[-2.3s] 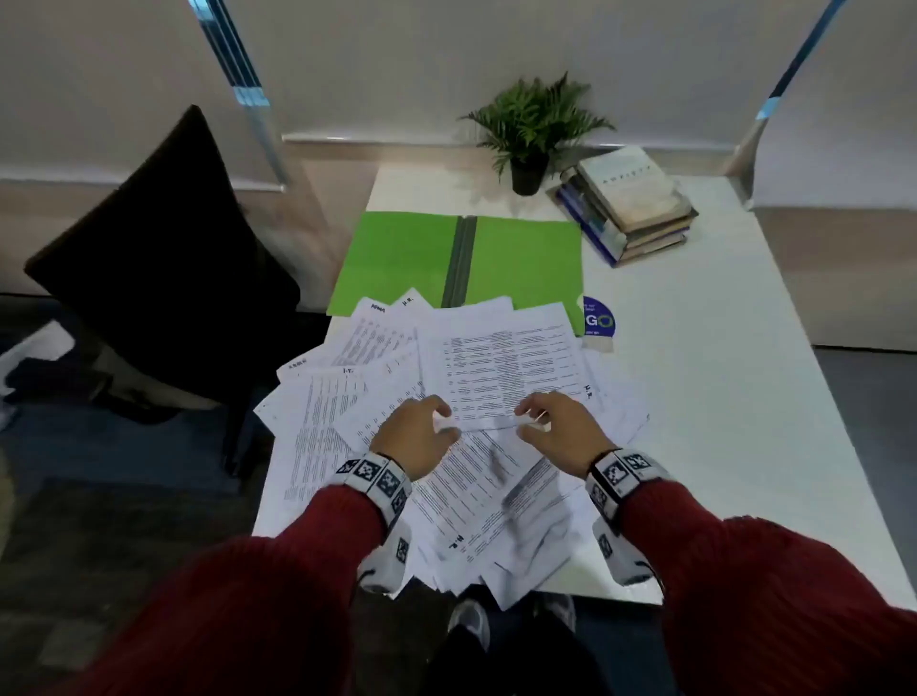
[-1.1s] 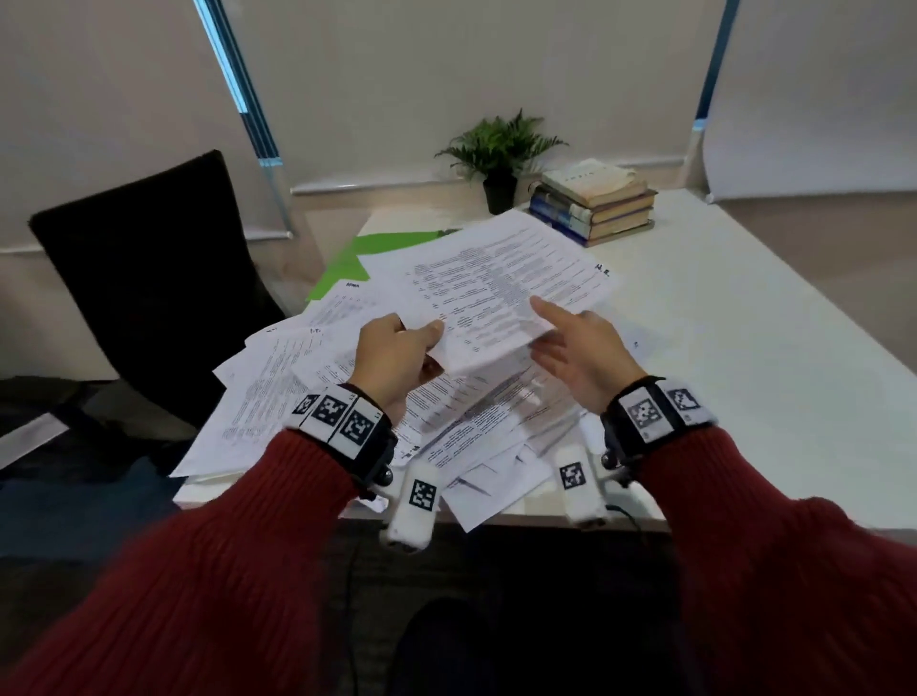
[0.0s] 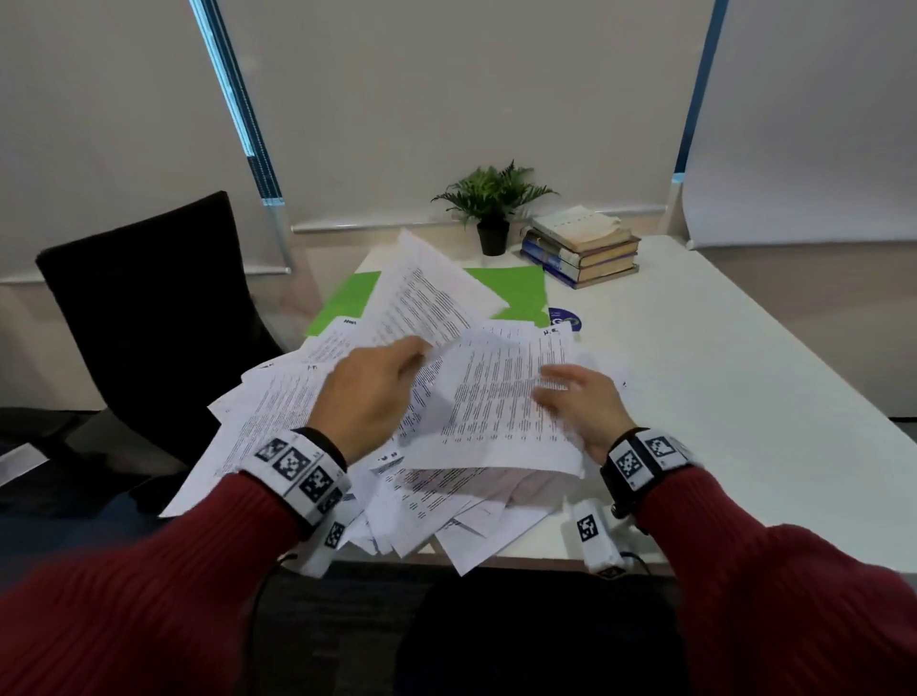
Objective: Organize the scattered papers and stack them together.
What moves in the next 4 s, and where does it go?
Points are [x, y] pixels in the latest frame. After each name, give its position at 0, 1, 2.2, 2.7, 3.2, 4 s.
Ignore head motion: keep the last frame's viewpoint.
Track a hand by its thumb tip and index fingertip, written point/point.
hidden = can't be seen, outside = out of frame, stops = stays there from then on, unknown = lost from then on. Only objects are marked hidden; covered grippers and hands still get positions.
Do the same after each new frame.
bunch of printed sheets: [494, 397] [485, 418] [607, 363] [691, 375] [700, 375] [700, 375]
bunch of printed sheets: hidden hidden [452, 445] [456, 438] [479, 356] [470, 406]
left hand: [418, 354]/[425, 356] [358, 381]/[348, 379] [457, 393]/[419, 369] [424, 403]/[407, 398] [431, 350]/[424, 351] [301, 435]/[253, 433]
right hand: [536, 397]/[544, 368] [531, 414]/[577, 363] [654, 369]/[674, 326] [753, 361]/[765, 317] [583, 341]/[593, 335] [504, 402]/[506, 386]

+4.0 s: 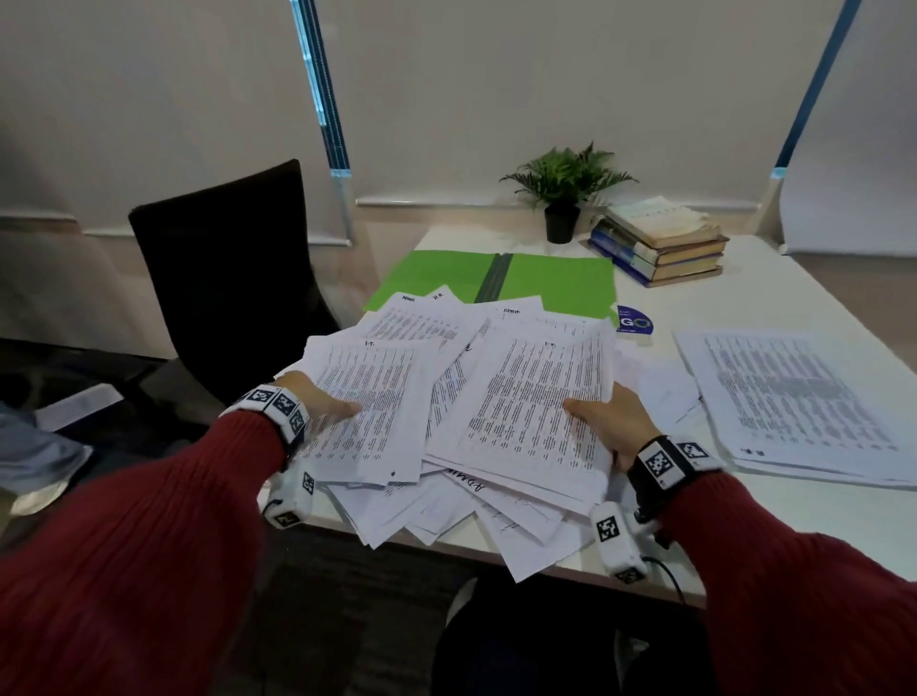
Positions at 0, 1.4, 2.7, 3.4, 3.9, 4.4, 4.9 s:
bunch of printed sheets: [530, 402] [545, 419] hidden hidden hidden hidden hidden
printed sheets marked IT: [367, 406] [444, 272] [527, 400] [536, 404] hidden hidden hidden
bunch of printed sheets: hidden hidden [407, 355] [476, 311] [560, 379] [736, 383] [774, 390]
printed sheets marked Admin: hidden hidden hidden hidden [439, 391] [448, 393] [479, 334]
left hand: [359, 411]/[313, 403] [395, 255]/[406, 243] [398, 374]/[343, 372] [422, 311]/[417, 312] [448, 362]/[419, 386] [397, 371]/[385, 370] [429, 298]/[421, 301]
right hand: [568, 402]/[570, 385] [577, 415]/[572, 392] [571, 406]/[601, 376] [582, 393]/[586, 374] [610, 391]/[635, 356] [810, 388]/[815, 378] [815, 365]/[860, 336]

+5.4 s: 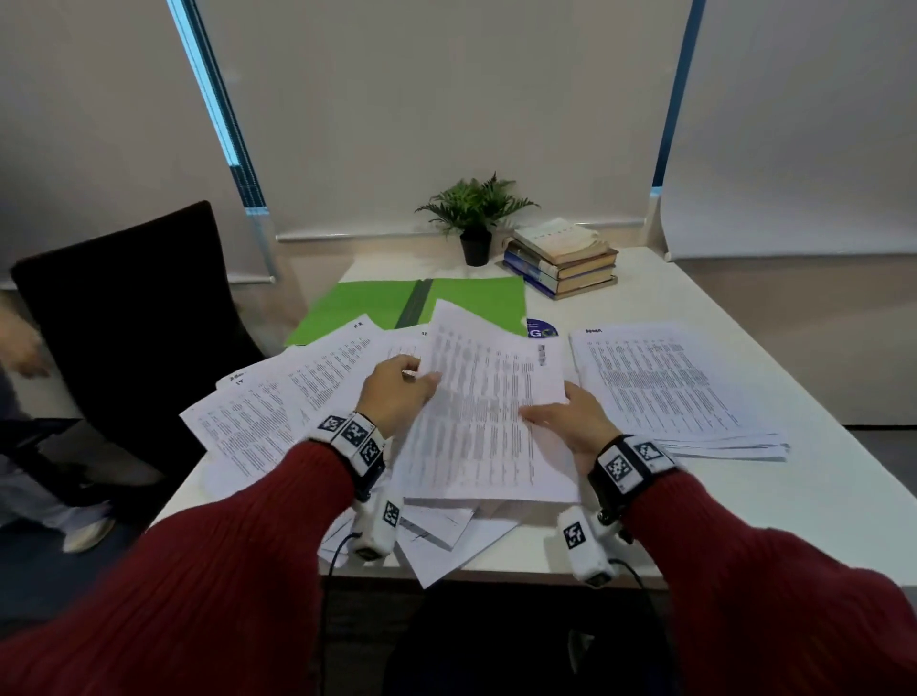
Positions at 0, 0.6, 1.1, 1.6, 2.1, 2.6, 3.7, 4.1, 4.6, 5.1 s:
printed sheets marked Admin: [487, 409] [496, 431] [490, 430] [528, 419] hidden hidden hidden hidden hidden hidden
bunch of printed sheets: hidden [383, 385] [387, 291] [433, 391] [513, 412] [638, 372] [663, 381] stops
printed sheets with heading: hidden hidden hidden hidden hidden [464, 423] [461, 392] [465, 413] [464, 415] [454, 424]
printed sheets marked HR: hidden hidden hidden hidden [343, 369] [343, 369] [343, 369] [344, 378] [314, 291] [403, 283]
left hand: [437, 371]/[423, 366] [328, 377]/[323, 392] [304, 309]/[303, 313] [360, 371]/[360, 401] [441, 389]/[432, 407] [452, 429]/[386, 402] [386, 371]/[376, 392] [343, 409]/[310, 422] [256, 318]/[258, 311] [347, 332]/[352, 303]
right hand: [515, 416]/[525, 398] [532, 419]/[572, 403] [535, 386]/[576, 396] [545, 423]/[549, 407] [545, 421]/[557, 398] [697, 381]/[702, 371] [497, 402]/[519, 373] [493, 419]/[501, 399] [496, 422]/[497, 404] [496, 384]/[492, 406]

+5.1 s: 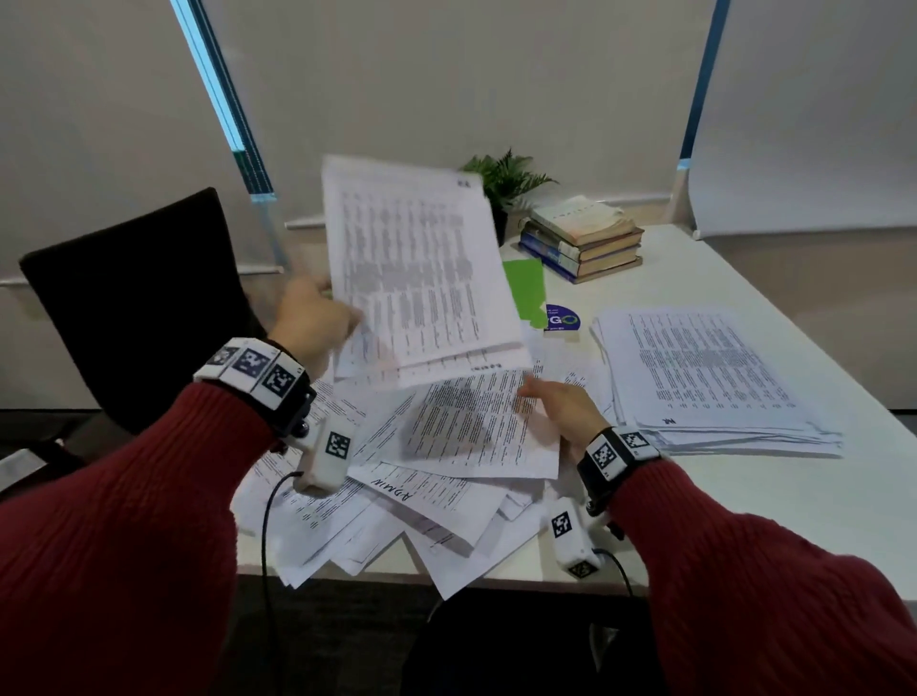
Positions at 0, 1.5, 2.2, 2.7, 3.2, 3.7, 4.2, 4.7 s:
printed sheets with handwritten ADMIN: [437, 495] [503, 359] [640, 369] [682, 369] [692, 365] stops
printed sheets with heading: hidden hidden [471, 382] [471, 382] [475, 341] [475, 397] [496, 393] [492, 401]
bunch of printed sheets: hidden hidden hidden hidden hidden [399, 361] [414, 353] [355, 263]
left hand: [358, 324]/[362, 293] [444, 342]/[443, 351] [439, 400]/[394, 403] [439, 397]/[397, 395] [420, 360]/[411, 358] [357, 393]/[342, 390] [393, 377]/[377, 388] [289, 279]/[290, 299]
right hand: [517, 375]/[513, 399] [585, 348]/[560, 381] [684, 360]/[705, 319] [731, 360]/[756, 326] [544, 357]/[579, 345] [509, 408]/[510, 388] [529, 405]/[528, 386] [531, 414]/[529, 392]

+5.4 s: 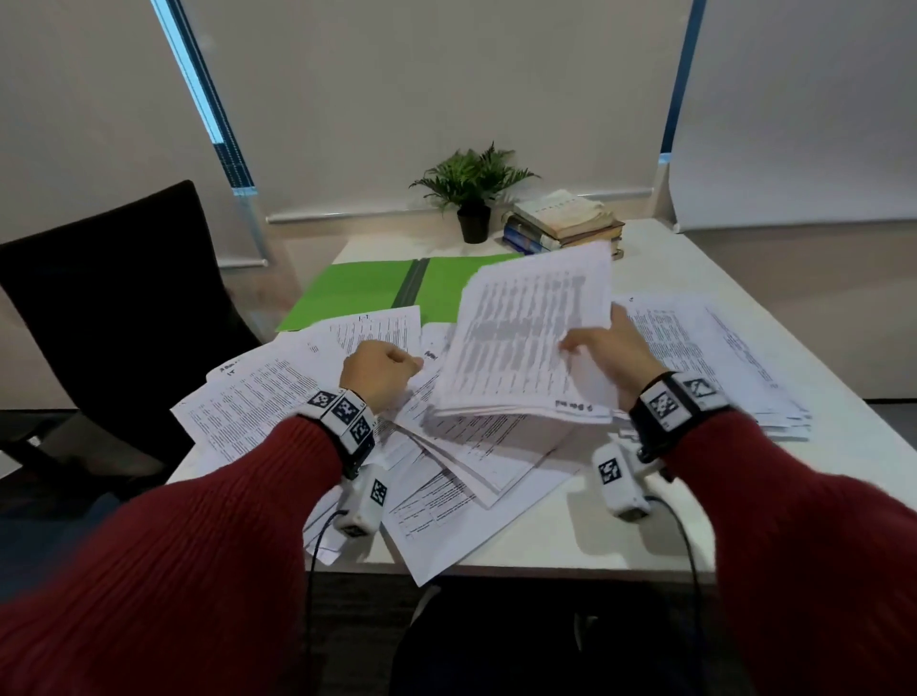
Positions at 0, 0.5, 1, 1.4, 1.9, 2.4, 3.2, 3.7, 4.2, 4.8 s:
bunch of printed sheets: [527, 333] [639, 356] [643, 358] [651, 358] stops
bunch of printed sheets: [494, 445] [494, 404] [461, 338] [449, 350] [438, 393] [451, 396] hidden hidden hidden hidden
bunch of printed sheets: [255, 402] [255, 402] [255, 402] [255, 402] [256, 397] [280, 330] [444, 393] [448, 397] [455, 396] hidden
printed sheet marked IT: hidden hidden hidden hidden hidden hidden hidden [305, 422] [328, 269] [491, 365]
left hand: [422, 359]/[415, 369] [455, 410]/[418, 395] [406, 340]/[373, 337] [387, 365]/[375, 364] [331, 455]/[293, 394] [266, 360]/[265, 357] [408, 416]/[407, 400] [291, 412]/[270, 399] [249, 248]/[251, 256] [399, 369]/[374, 368]
right hand: [562, 346]/[584, 314] [706, 366]/[717, 320] [669, 345]/[687, 312] [462, 361]/[488, 347] [478, 399]/[510, 375] [505, 401]/[518, 373] [477, 404]/[507, 381] [499, 397]/[528, 377] [497, 396]/[519, 378] [524, 378]/[544, 344]

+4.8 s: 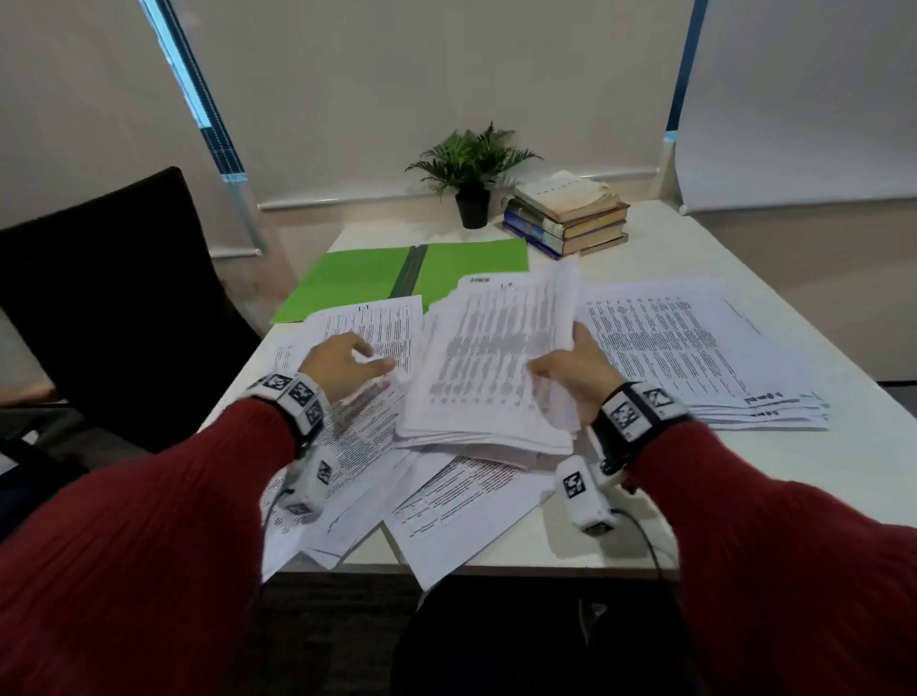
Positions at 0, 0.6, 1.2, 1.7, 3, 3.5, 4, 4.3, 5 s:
printed sheet marked IT: [494, 356] [632, 333] [655, 334] stops
bunch of printed sheets: [351, 445] [346, 442] [427, 360] [485, 389] [479, 393] [477, 393] [474, 395] [474, 437] hidden
printed sheet marked IT: [370, 327] [370, 327] [370, 327] [370, 327] [367, 346] [358, 362] [367, 262] [460, 344] [476, 388]
printed sheet: hidden hidden hidden hidden hidden hidden [311, 375] [311, 375] [340, 361]
left hand: [399, 362]/[372, 360] [332, 396]/[314, 382] [365, 309]/[358, 300] [354, 429]/[298, 392] [394, 347]/[374, 350] [329, 402]/[294, 403] [302, 290]/[302, 288] [402, 374]/[392, 382] [328, 399]/[297, 399]
right hand: [528, 369]/[549, 333] [703, 344]/[695, 310] [547, 310]/[567, 315] [532, 393]/[541, 355] [508, 390]/[526, 373] [514, 389]/[531, 377] [527, 375]/[544, 370] [554, 323]/[548, 357] [527, 392]/[541, 377]

